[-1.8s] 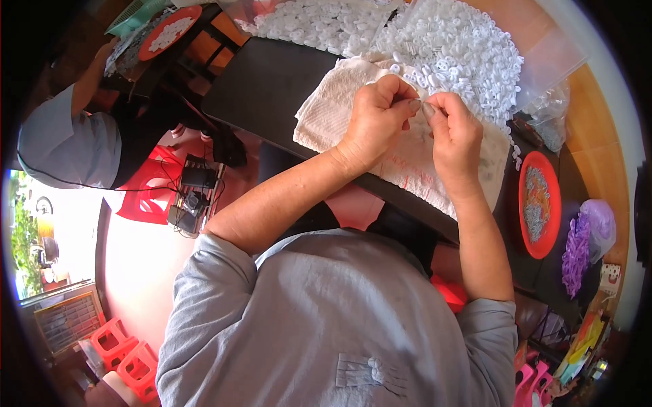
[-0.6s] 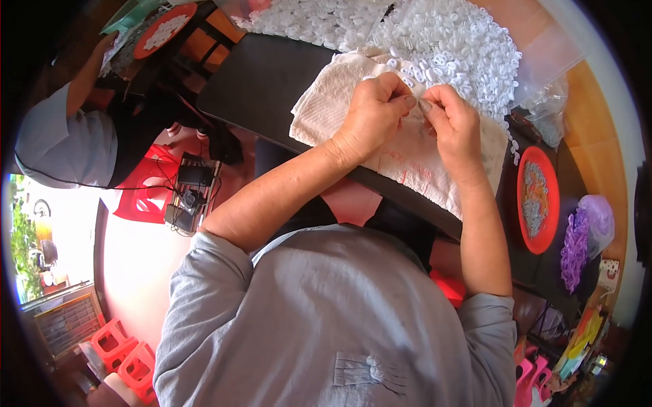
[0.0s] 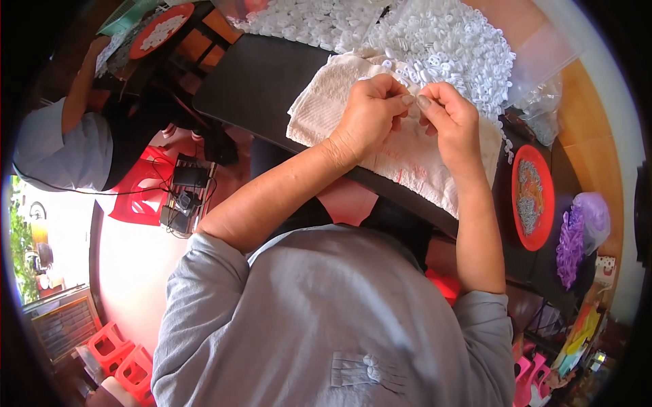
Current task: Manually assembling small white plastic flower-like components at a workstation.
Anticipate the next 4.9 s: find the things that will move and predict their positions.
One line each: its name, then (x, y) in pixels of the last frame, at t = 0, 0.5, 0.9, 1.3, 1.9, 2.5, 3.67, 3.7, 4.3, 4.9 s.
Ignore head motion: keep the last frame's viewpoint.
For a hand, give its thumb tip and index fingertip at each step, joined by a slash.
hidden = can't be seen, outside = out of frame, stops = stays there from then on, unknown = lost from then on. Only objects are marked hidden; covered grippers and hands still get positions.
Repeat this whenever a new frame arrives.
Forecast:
small white plastic piece: hidden hidden hidden hidden hidden hidden (405, 104) (405, 104) (426, 86) (421, 87)
left hand: (410, 100)/(408, 103) (407, 99)/(404, 102) (406, 99)/(404, 103) (416, 118)/(410, 113) (399, 83)/(397, 89) unknown
right hand: (422, 99)/(419, 102) (420, 100)/(417, 102) (416, 101)/(412, 103) (415, 61)/(416, 59) (425, 87)/(430, 83) (433, 83)/(433, 78) (422, 97)/(420, 94) (420, 98)/(417, 95) (431, 87)/(426, 84) (428, 85)/(422, 85)

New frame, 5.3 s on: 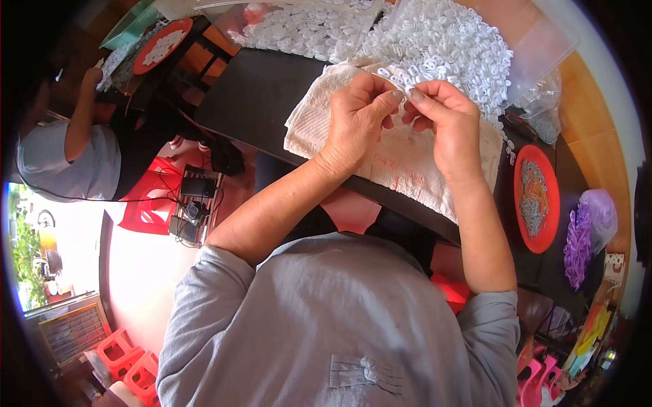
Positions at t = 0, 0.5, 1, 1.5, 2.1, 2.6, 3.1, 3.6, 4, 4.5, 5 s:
small white plastic piece: (406, 93) (417, 104) (414, 113) (417, 118) (412, 131) (408, 124) (404, 113) (407, 91) (403, 93) (402, 99) (396, 91)
left hand: (397, 94)/(395, 97) (412, 110)/(407, 100) (419, 129)/(413, 100) (424, 136)/(419, 113) (418, 150)/(406, 128) (417, 147)/(405, 123) (414, 134)/(404, 108) (400, 95)/(398, 98) (397, 92)/(396, 96) (398, 100)/(396, 103) (391, 89)/(391, 97)
right hand: (415, 92)/(411, 91) (429, 101)/(423, 107) (424, 105)/(418, 114) (426, 110)/(420, 122) (419, 124)/(413, 134) (417, 118)/(411, 131) (416, 109)/(408, 121) (418, 91)/(413, 100) (411, 93)/(407, 103) (409, 98)/(407, 107) (405, 90)/(400, 104)

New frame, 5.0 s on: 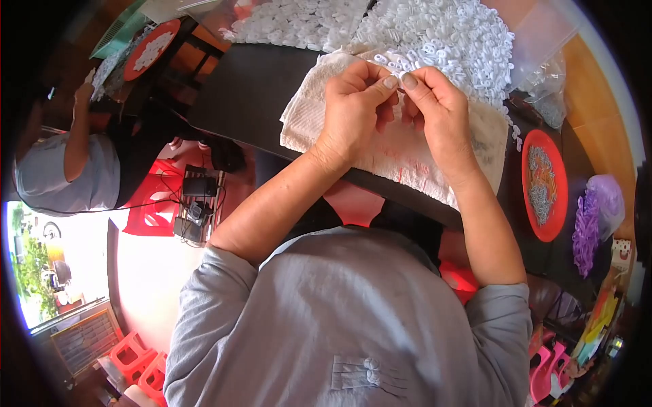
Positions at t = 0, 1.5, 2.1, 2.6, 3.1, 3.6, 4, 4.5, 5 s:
small white plastic piece: hidden hidden hidden (414, 97) (406, 103) (398, 108) (398, 105) (415, 80) (406, 85)
left hand: (393, 77)/(392, 85) (394, 88)/(394, 95) (396, 85)/(395, 91) (386, 79)/(387, 89) (386, 79)/(386, 87) (379, 75)/(380, 83) (382, 78)/(383, 85) (391, 79)/(388, 85) (399, 84)/(397, 87)
right hand: (407, 78)/(403, 92) (425, 87)/(420, 84) (408, 90)/(406, 92) (428, 93)/(430, 92) (424, 97)/(421, 93) (426, 93)/(419, 86) (415, 110)/(407, 106) (421, 80)/(416, 80) (416, 85)/(410, 85)

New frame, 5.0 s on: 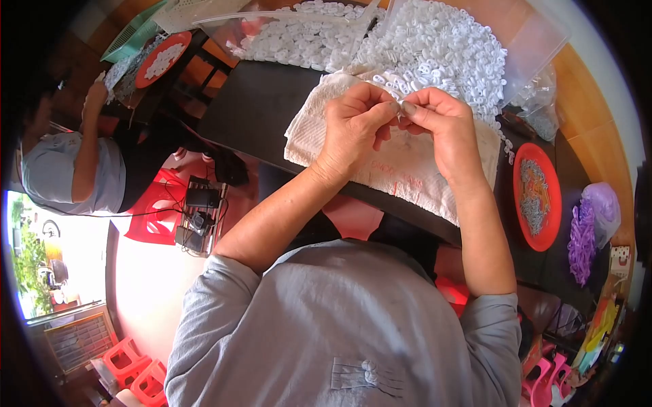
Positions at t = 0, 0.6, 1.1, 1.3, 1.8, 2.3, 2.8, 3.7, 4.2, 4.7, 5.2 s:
small white plastic piece: (399, 106) (403, 104) (410, 121) (407, 126) (399, 128) hidden hidden hidden hidden hidden hidden
left hand: (393, 105)/(392, 107) (399, 110)/(394, 112) (421, 141)/(413, 113) (416, 143)/(408, 120) (413, 143)/(397, 130) outside (405, 134)/(402, 126) (398, 122)/(393, 119) (395, 115)/(394, 113) (405, 114)/(398, 109) (404, 115)/(400, 111)
right hand: (409, 105)/(404, 105) (413, 103)/(408, 103) (419, 110)/(412, 119) (415, 118)/(406, 121) (408, 121)/(398, 128) (447, 86)/(438, 94) (439, 89)/(431, 97) (435, 94)/(433, 98) (440, 92)/(438, 96) (438, 93)/(436, 97) (436, 95)/(433, 96)

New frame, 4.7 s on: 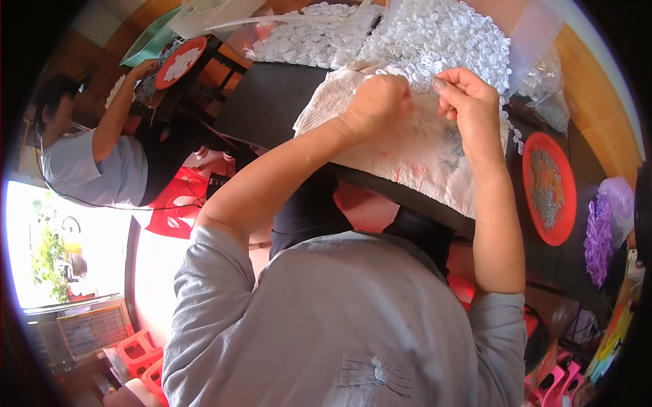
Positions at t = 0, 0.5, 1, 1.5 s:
left hand: (409, 105)/(403, 100) (408, 106)/(404, 102) (410, 88)/(412, 98) (420, 85)/(424, 77)
right hand: (435, 80)/(435, 84) (435, 83)/(432, 84) (426, 93)/(419, 85) (430, 94)/(430, 96)

